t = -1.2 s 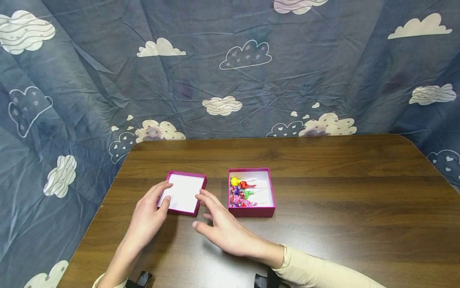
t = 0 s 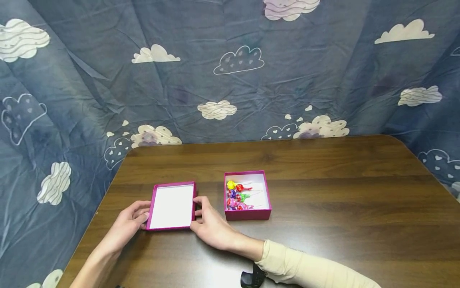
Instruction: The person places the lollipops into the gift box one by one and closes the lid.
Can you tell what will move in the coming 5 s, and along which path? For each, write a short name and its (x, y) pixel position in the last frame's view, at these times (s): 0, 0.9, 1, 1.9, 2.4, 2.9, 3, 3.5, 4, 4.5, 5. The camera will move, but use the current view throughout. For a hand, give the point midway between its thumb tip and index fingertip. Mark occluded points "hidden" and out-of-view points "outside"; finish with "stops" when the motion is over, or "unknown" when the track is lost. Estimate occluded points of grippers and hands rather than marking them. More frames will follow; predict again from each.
pink gift box lid: (172, 206) (163, 203) (163, 201) (191, 189) (220, 184) (240, 178) (243, 175) (248, 174) (248, 179) (247, 185) (248, 188)
left hand: (160, 207) (147, 205) (148, 204) (171, 191) (201, 188) (222, 182) (225, 181) (227, 173) (231, 175) (231, 182) (232, 185)
right hand: (199, 210) (192, 206) (193, 204) (226, 187) (253, 180) (272, 169) (274, 168) (282, 169) (277, 175) (274, 181) (274, 184)

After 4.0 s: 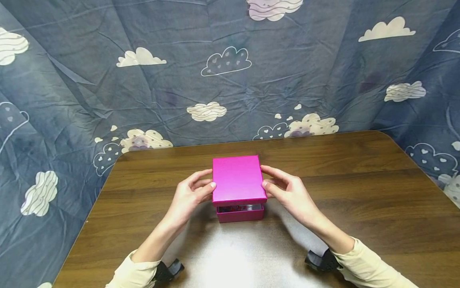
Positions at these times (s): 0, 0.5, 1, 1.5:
pink gift box lid: (238, 180) (238, 186) (239, 189) (239, 191)
left hand: (221, 177) (222, 183) (223, 187) (223, 189)
right hand: (267, 175) (264, 181) (265, 184) (265, 186)

